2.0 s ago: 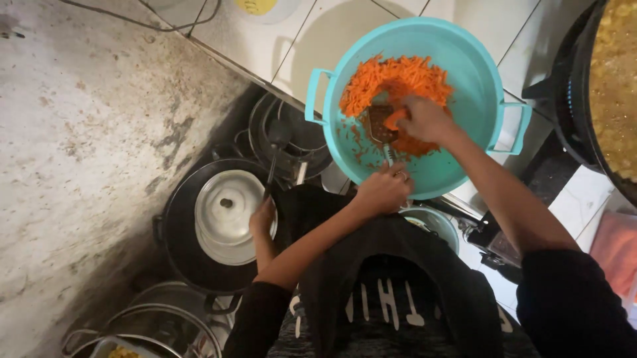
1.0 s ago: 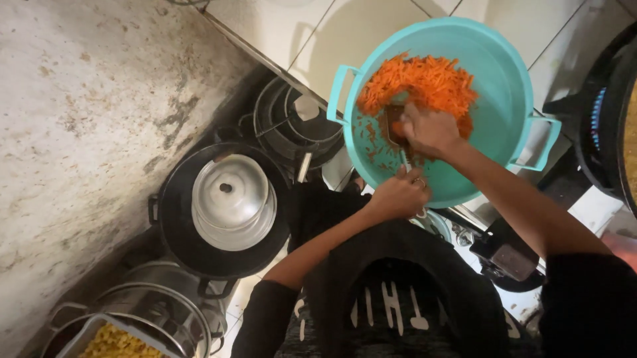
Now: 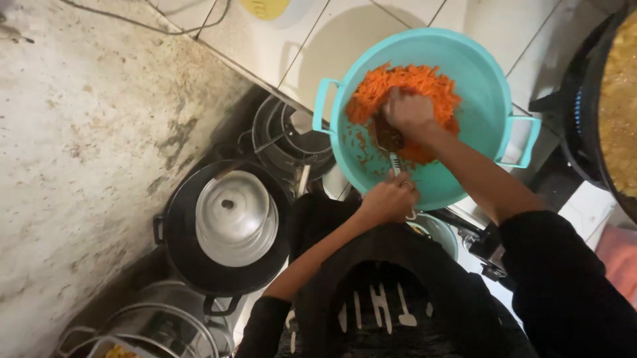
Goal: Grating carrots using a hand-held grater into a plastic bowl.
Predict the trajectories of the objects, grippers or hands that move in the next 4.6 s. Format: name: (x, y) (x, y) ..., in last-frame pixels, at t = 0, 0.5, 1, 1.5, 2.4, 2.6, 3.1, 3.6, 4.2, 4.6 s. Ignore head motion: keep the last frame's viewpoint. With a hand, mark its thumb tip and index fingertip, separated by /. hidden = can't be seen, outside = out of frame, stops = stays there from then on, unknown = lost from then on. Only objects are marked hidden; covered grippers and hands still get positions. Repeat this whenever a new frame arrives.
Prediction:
metal hand-held grater: (390, 146) (389, 148) (393, 147) (393, 145) (391, 148) (394, 144) (390, 144) (392, 143) (391, 137) (366, 154)
carrot piece: hidden hidden hidden hidden hidden hidden hidden (407, 108) (452, 98) (427, 102)
left hand: (413, 205)/(409, 194) (411, 203)/(408, 195) (416, 197)/(414, 194) (416, 199)/(413, 194) (416, 197)/(414, 196) (415, 195)/(413, 193) (417, 202)/(412, 189) (416, 205)/(411, 190) (393, 196)/(383, 189) (383, 204)/(373, 201)
right hand: (391, 100)/(400, 100) (397, 126)/(406, 122) (397, 133)/(409, 132) (406, 121)/(411, 121) (399, 119)/(405, 116) (394, 96)/(403, 89) (397, 121)/(405, 120) (404, 95)/(412, 115) (469, 78)/(448, 95) (438, 92)/(433, 83)

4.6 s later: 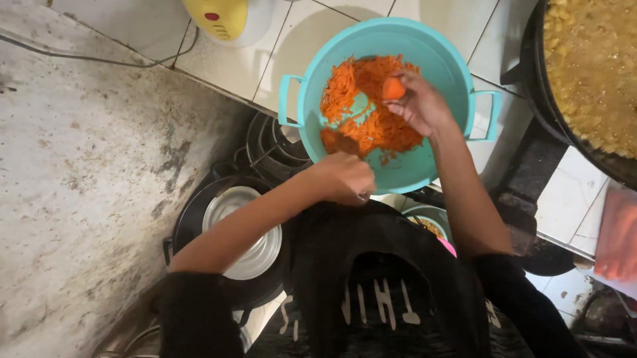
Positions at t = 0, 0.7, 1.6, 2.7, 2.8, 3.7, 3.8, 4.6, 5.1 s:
metal hand-held grater: (343, 148) (373, 131) (368, 135) (367, 135) (368, 135) (373, 134) (374, 134) (370, 139) (369, 138)
carrot piece: (393, 89) (412, 85) (383, 114) (369, 88) (367, 86) hidden hidden hidden hidden
left hand: (367, 194)/(357, 193) (401, 179)/(391, 179) (396, 190)/(386, 180) (390, 179)/(392, 176) (392, 184)/(391, 177) (385, 179)/(386, 182) (384, 178)/(385, 181) (392, 180)/(394, 180) (389, 178)/(391, 179)
right hand: (402, 78)/(396, 70) (424, 81)/(416, 78) (385, 115)/(388, 100) (374, 113)/(373, 102) (369, 103)/(371, 92) (362, 122)/(364, 112) (365, 121)/(365, 111) (367, 106)/(365, 90) (374, 112)/(369, 93)

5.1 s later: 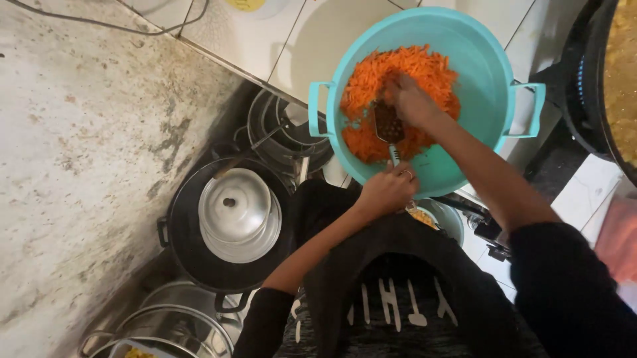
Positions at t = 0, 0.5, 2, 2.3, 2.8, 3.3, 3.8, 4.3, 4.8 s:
carrot piece: hidden (385, 124) (396, 119) (397, 119) (396, 119) (400, 124) (395, 123) (390, 123) (397, 125)
left hand: (409, 180)/(410, 181) (407, 179)/(407, 179) (408, 179)/(408, 178) (412, 181)/(409, 178) (406, 184)/(405, 183) (415, 187)/(407, 191) (428, 204)/(404, 186) stops
right hand: (394, 105)/(389, 85) (389, 126)/(388, 121) (404, 124)/(397, 107) (403, 126)/(398, 107) (398, 128)/(392, 109) (401, 130)/(397, 119) (396, 127)/(393, 108) (392, 127)/(390, 107) (399, 132)/(394, 110)

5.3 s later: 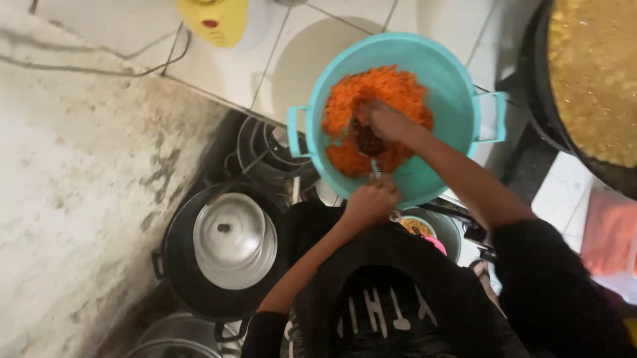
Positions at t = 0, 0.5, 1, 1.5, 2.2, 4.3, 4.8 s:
carrot piece: (363, 116) (369, 137) (366, 136) (368, 130) (358, 131) hidden hidden
left hand: (394, 191)/(393, 192) (393, 193)/(393, 193) (396, 205)/(394, 190) (389, 193)/(390, 190) (385, 209)/(389, 206) unknown
right hand: (365, 121)/(359, 109) (372, 133)/(358, 128) (369, 138)/(365, 132) (369, 137)/(368, 121) (338, 167)/(335, 160) unknown

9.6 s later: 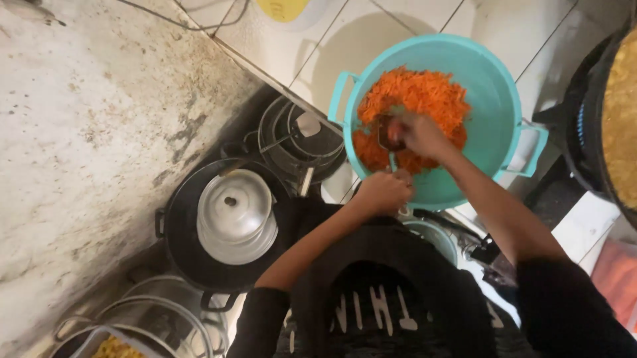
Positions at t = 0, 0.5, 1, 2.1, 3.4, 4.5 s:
carrot piece: (394, 131) (402, 105) (402, 120) (399, 118) (398, 96) (399, 116)
left hand: (403, 204)/(401, 193) (403, 197)/(404, 191) (403, 198)/(403, 188) (404, 183)/(400, 163) (403, 181)/(401, 168) (396, 184)/(398, 168)
right hand: (399, 132)/(395, 121) (397, 111)/(402, 102) (406, 126)/(403, 114) (401, 126)/(394, 112) (396, 110)/(405, 102) (401, 122)/(401, 110)

